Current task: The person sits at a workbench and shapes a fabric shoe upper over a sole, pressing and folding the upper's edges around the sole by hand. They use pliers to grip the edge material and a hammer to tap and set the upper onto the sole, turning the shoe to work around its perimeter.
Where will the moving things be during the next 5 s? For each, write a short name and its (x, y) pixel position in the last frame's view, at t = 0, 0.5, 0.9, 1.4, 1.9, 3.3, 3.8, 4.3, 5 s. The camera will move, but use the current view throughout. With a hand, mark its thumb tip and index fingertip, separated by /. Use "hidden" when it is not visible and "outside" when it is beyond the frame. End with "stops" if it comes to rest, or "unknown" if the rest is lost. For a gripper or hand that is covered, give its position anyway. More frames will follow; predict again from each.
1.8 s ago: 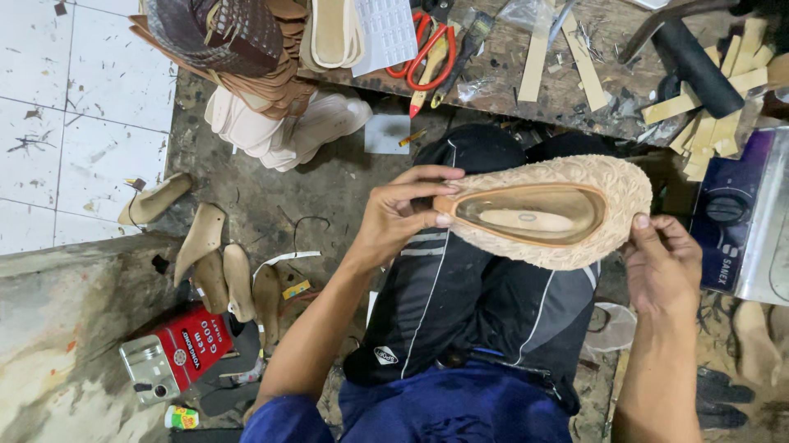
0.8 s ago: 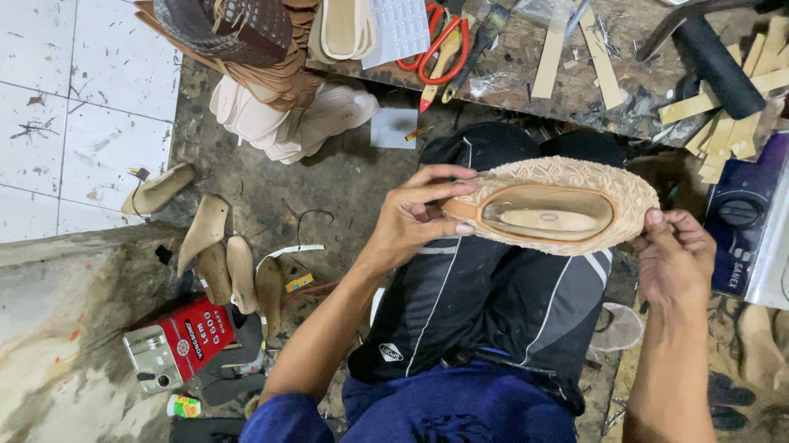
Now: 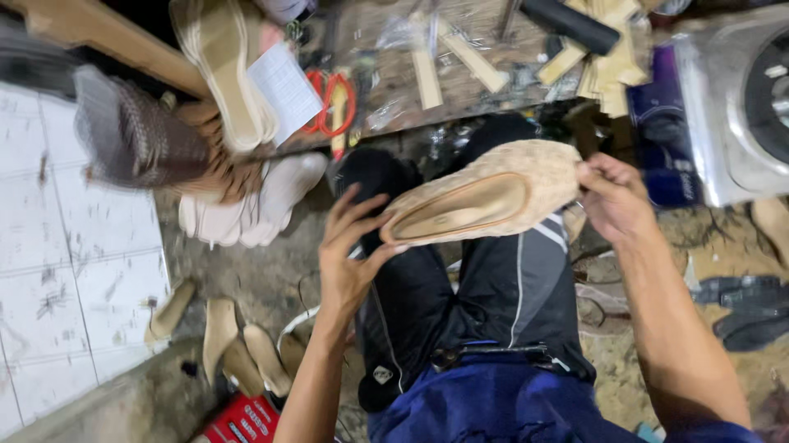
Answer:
beige lace shoe upper on a wooden last with insole: (483, 197) (480, 192) (454, 205) (418, 186) (372, 115) (474, 213) (452, 171) (454, 185) (448, 245)
black-handled metal pliers: (491, 356) (491, 356) (491, 356) (491, 356) (462, 316) (555, 250) (479, 196) (484, 210) (505, 227)
left hand: (403, 249)/(390, 215) (395, 237)/(380, 205) (534, 239)/(541, 197) (467, 193)/(469, 145) (348, 73)/(313, 5) (480, 227)/(502, 193) (442, 176)/(446, 110) (446, 187)/(457, 127) (448, 179)/(435, 134)
right hand: (581, 169)/(583, 171) (571, 169)/(575, 172) (566, 188)/(572, 194) (572, 230)/(535, 205) (448, 329)/(450, 309) (565, 287)/(578, 248) (468, 201)/(487, 189) (475, 229)/(496, 208) (498, 239)/(496, 234)

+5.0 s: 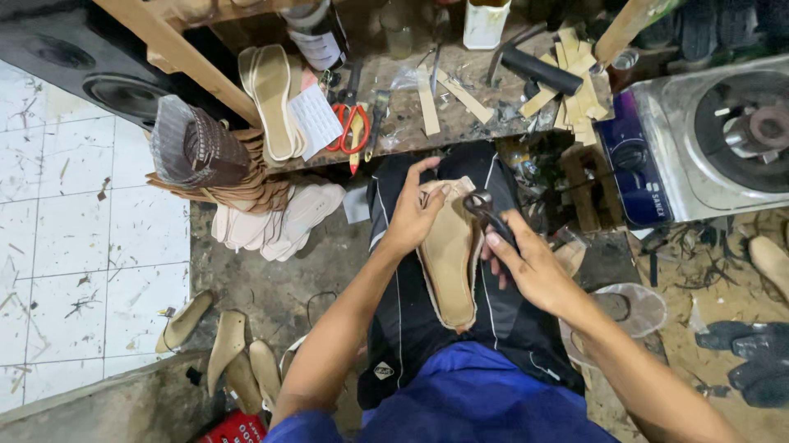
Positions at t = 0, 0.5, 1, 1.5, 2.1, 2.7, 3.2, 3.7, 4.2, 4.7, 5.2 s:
beige lace shoe upper on a wooden last with insole: (450, 252) (454, 257) (455, 259) (455, 259) (454, 259) (452, 255) (479, 233) (445, 205) (436, 211) (411, 198) (407, 201)
black-handled metal pliers: (493, 221) (464, 196) (466, 182) (451, 192) (456, 190) (468, 351) (453, 337) stops
left hand: (451, 193)/(441, 156) (456, 217)/(452, 171) (456, 222)/(458, 188) (457, 221)/(459, 185) (453, 216)/(455, 182) (449, 226)/(440, 197) (444, 192)/(446, 148) (448, 238)/(432, 188) (424, 223)/(414, 185) (374, 175)/(403, 165) (392, 191)/(390, 172)
right hand: (490, 238)/(490, 238) (477, 218)/(489, 207) (493, 215)/(492, 205) (479, 218)/(481, 203) (484, 213)/(487, 204) (482, 341)/(479, 328) (531, 244)/(502, 240) (475, 290)/(498, 242) (521, 266)/(515, 225) (520, 246)/(509, 223) (513, 263)/(507, 233)

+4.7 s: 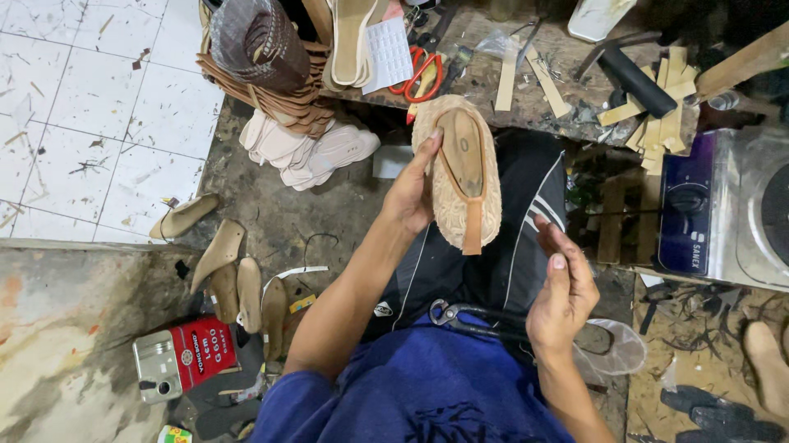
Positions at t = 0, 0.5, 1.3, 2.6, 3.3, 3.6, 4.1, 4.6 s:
beige lace shoe upper on a wooden last with insole: (459, 172) (457, 173) (507, 219) (508, 230) (509, 230) (509, 230) (503, 224) (479, 220)
left hand: (433, 136)/(462, 137) (447, 158)/(449, 139) (501, 172)/(499, 119) (511, 184)/(510, 136) (510, 186)/(509, 137) (510, 186)/(507, 137) (505, 175)/(496, 113) (482, 137)/(490, 109)
right hand: (558, 254)/(553, 229) (547, 268)/(551, 238) (519, 244)/(492, 227) (515, 237)/(489, 223) (513, 241)/(485, 228) (513, 242)/(489, 227) (516, 250)/(489, 234) (516, 258)/(493, 242)

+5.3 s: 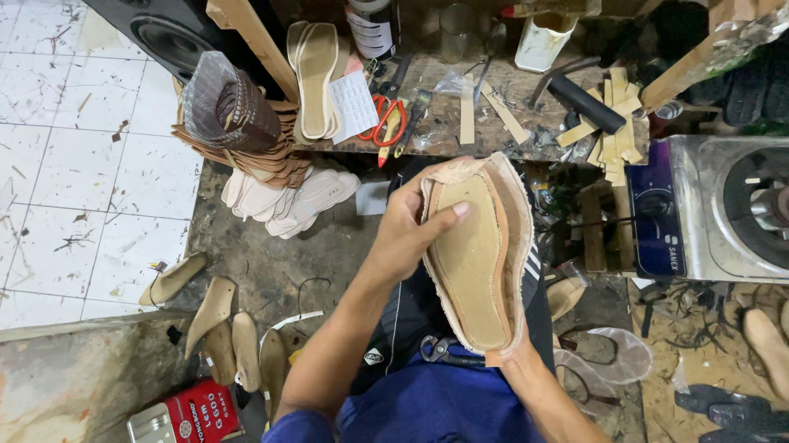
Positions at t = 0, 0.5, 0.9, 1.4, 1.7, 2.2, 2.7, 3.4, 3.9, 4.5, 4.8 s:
beige lace shoe upper on a wooden last with insole: (476, 256) (467, 238) (463, 249) (466, 254) (465, 257) (465, 261) (473, 258) (505, 204) (488, 201) (419, 216) (402, 206)
hammer with black handle and curved metal head: (577, 98) (577, 98) (577, 92) (550, 183) (524, 207) (514, 221) (556, 117) (562, 126) (565, 133) stops
left hand: (466, 212)/(465, 165) (471, 202)/(472, 168) (469, 212)/(472, 186) (476, 218)/(480, 196) (473, 222)/(476, 193) (471, 224)/(476, 194) (477, 224)/(476, 202) (464, 176)/(444, 122) (491, 219)/(462, 168) (391, 222)/(410, 202) (372, 208)/(397, 195)
right hand: (501, 281)/(476, 268) (564, 150)/(567, 134) (579, 114)/(603, 107) (526, 233)/(532, 212) (513, 254)/(519, 240) (500, 253)/(515, 245) (559, 141)/(576, 121) (511, 252)/(502, 224) (515, 268)/(535, 215) (465, 299)/(462, 285) (417, 346)/(426, 331)

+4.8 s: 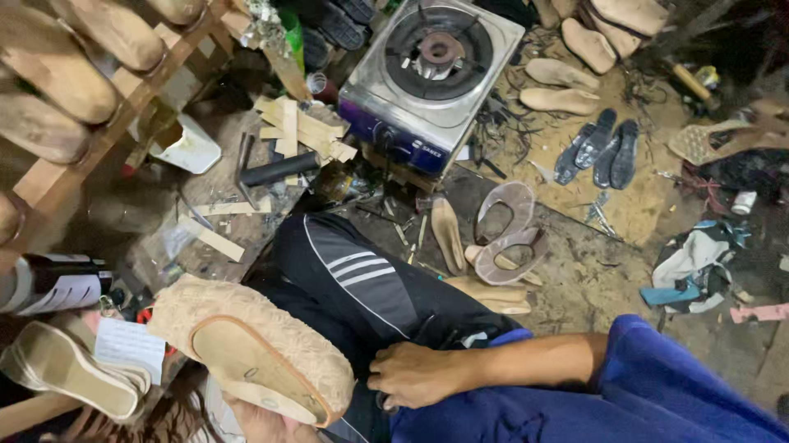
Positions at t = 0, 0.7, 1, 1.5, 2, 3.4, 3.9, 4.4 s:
beige lace shoe upper on a wooden last with insole: (253, 347) (258, 345) (259, 348) (260, 330) (272, 319) (318, 298) (316, 324) (328, 348)
left hand: (230, 386)/(240, 344) (222, 376)/(257, 332) (215, 379)/(227, 344) (214, 349)/(229, 316) (226, 347)/(239, 317) (306, 310)/(315, 292) (293, 341)/(299, 312) (329, 382)/(306, 339)
right hand: (390, 411)/(382, 390) (394, 376)/(381, 361) (388, 337)/(365, 328) (381, 328)/(371, 324) (376, 317)/(362, 312) (371, 274)/(368, 272) (379, 273)/(372, 269) (343, 268)/(342, 273)

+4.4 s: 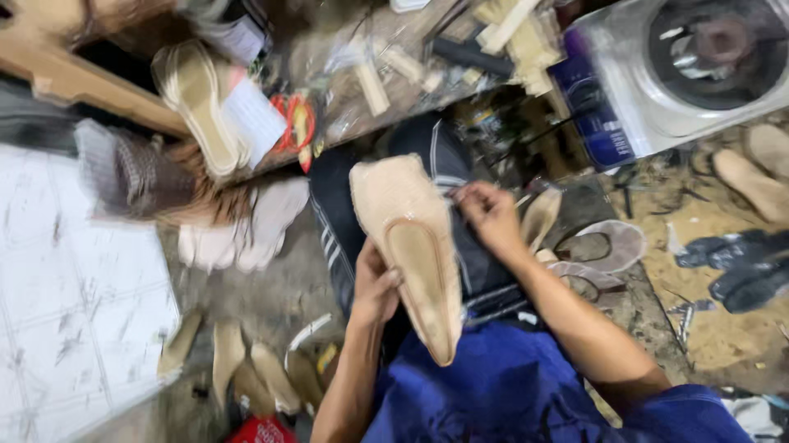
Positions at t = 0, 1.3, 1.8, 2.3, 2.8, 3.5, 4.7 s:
beige lace shoe upper on a wooden last with insole: (411, 246) (447, 273) (436, 278) (430, 275) (413, 258) (403, 169) (396, 178)
black-handled metal pliers: (493, 302) (493, 302) (493, 302) (493, 302) (493, 302) (484, 291) (469, 187)
left hand: (399, 272)/(394, 226) (404, 248)/(405, 255) (407, 247)/(461, 232) (388, 245)/(453, 233) (368, 247)/(424, 214) (440, 171)/(433, 135) (427, 185)/(432, 153)
right hand: (461, 192)/(456, 196) (484, 233)/(489, 231) (472, 244)/(475, 237) (470, 240)/(462, 238) (486, 227)/(482, 199) (480, 303)/(487, 287) (472, 214)/(485, 200)

